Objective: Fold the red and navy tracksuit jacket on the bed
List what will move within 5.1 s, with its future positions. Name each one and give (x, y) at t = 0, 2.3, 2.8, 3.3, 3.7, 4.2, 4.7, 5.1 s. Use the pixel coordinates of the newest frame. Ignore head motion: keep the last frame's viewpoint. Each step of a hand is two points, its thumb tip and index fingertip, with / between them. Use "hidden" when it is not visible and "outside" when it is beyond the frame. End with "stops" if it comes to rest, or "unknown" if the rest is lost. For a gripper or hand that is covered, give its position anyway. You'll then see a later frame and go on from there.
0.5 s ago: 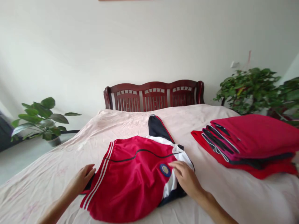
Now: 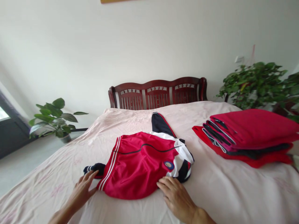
red and navy tracksuit jacket: (143, 161) (148, 170) (146, 166) (149, 168) stops
left hand: (95, 186)/(99, 173) (93, 184)/(91, 182) (112, 150)/(113, 155) unknown
right hand: (166, 195)/(155, 185) (196, 151)/(195, 151) (179, 141)/(185, 141) (183, 137)/(185, 138) (187, 139)/(188, 139) (170, 143)/(171, 138) (162, 169)/(160, 157) (168, 186)/(164, 176)

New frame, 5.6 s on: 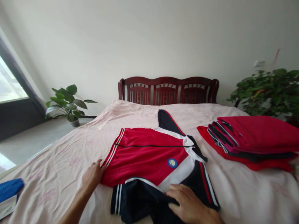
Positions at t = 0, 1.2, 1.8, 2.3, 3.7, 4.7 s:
red and navy tracksuit jacket: (152, 162) (152, 160) (150, 162) (150, 162) (156, 152) (156, 152)
left hand: (106, 163)/(104, 159) (127, 171)/(130, 160) (126, 180)/(131, 167) (104, 182)/(111, 177) (112, 149)/(111, 149) (111, 151)/(108, 147)
right hand: (171, 204)/(168, 201) (201, 157)/(197, 154) (201, 167)/(198, 158) (189, 185)/(180, 178) (212, 159)/(210, 158) (206, 161)/(211, 156)

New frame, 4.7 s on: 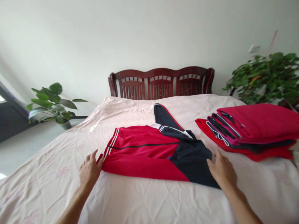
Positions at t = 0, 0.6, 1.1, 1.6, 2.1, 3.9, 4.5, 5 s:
left hand: (103, 155)/(100, 151) (115, 166)/(117, 156) (129, 168)/(132, 158) (133, 162)/(135, 155) (143, 152)/(145, 150) (105, 160)/(103, 153) (104, 159)/(103, 152) (120, 160)/(122, 152)
right hand: (207, 156)/(212, 150) (176, 167)/(173, 155) (187, 138)/(184, 134) (168, 128)/(165, 127) (194, 181)/(183, 160) (208, 174)/(196, 163) (209, 176)/(196, 164) (172, 169)/(169, 156)

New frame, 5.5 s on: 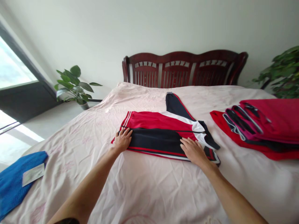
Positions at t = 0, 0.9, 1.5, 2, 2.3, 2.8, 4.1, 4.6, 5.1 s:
red and navy tracksuit jacket: (163, 134) (163, 134) (163, 134) (163, 134) (163, 134) (163, 134) (158, 130) (163, 133) (164, 135)
left hand: (131, 136)/(133, 131) (130, 136)/(133, 130) (130, 136)/(132, 130) (130, 136)/(132, 130) (129, 137)/(132, 131) (138, 119)/(139, 121) (130, 113)/(130, 112) (126, 120)/(126, 121) (131, 127)/(134, 121)
right hand: (180, 144)/(179, 138) (174, 137)/(174, 130) (175, 137)/(175, 130) (175, 137)/(176, 130) (176, 138)/(177, 131) (181, 122)/(179, 120) (189, 112)/(190, 111) (198, 116)/(195, 114) (188, 115)/(191, 115)

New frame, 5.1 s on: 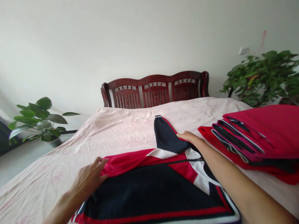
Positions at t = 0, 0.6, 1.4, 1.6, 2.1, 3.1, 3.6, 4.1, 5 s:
red and navy tracksuit jacket: (152, 179) (154, 175) (150, 179) (151, 182) (150, 178) (154, 179) (149, 180) (150, 181) (149, 185)
left hand: (105, 175)/(110, 162) (113, 151)/(118, 149) (113, 170)/(117, 167) (138, 166)/(141, 162) (159, 145)/(162, 154) (100, 154)/(102, 154) (98, 158)/(95, 160) (96, 161)/(94, 165) (96, 167)/(89, 164)
right hand: (176, 137)/(180, 137) (181, 134)/(179, 132) (185, 141)/(183, 141) (179, 136)/(174, 131) (183, 162)/(168, 161) (185, 154)/(176, 149) (184, 148)/(178, 147) unknown

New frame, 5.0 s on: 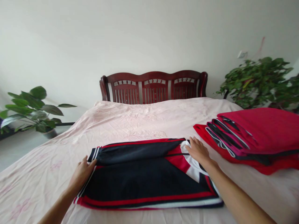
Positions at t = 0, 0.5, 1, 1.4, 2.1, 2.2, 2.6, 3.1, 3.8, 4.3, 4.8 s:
red and navy tracksuit jacket: (147, 172) (147, 173) (144, 206) (146, 205) (148, 201) (148, 201) (148, 201) (148, 201) (148, 201) (149, 217) (145, 210)
left hand: (97, 156)/(90, 153) (101, 161)/(99, 166) (79, 187)/(75, 180) (152, 167)/(155, 162) (165, 175)/(164, 161) (164, 176)/(164, 162) (157, 183)/(164, 169) (107, 173)/(108, 160) (100, 180)/(104, 166) (66, 219)/(68, 216) (67, 207)/(69, 207)
right hand: (187, 144)/(189, 137) (202, 164)/(204, 159) (214, 178)/(209, 172) (173, 168)/(173, 170) (172, 155)/(171, 148) (173, 159)/(176, 149) (179, 154)/(180, 151) (180, 157)/(182, 148) (147, 179)/(148, 163) (148, 184)/(147, 169) (148, 184)/(147, 170)

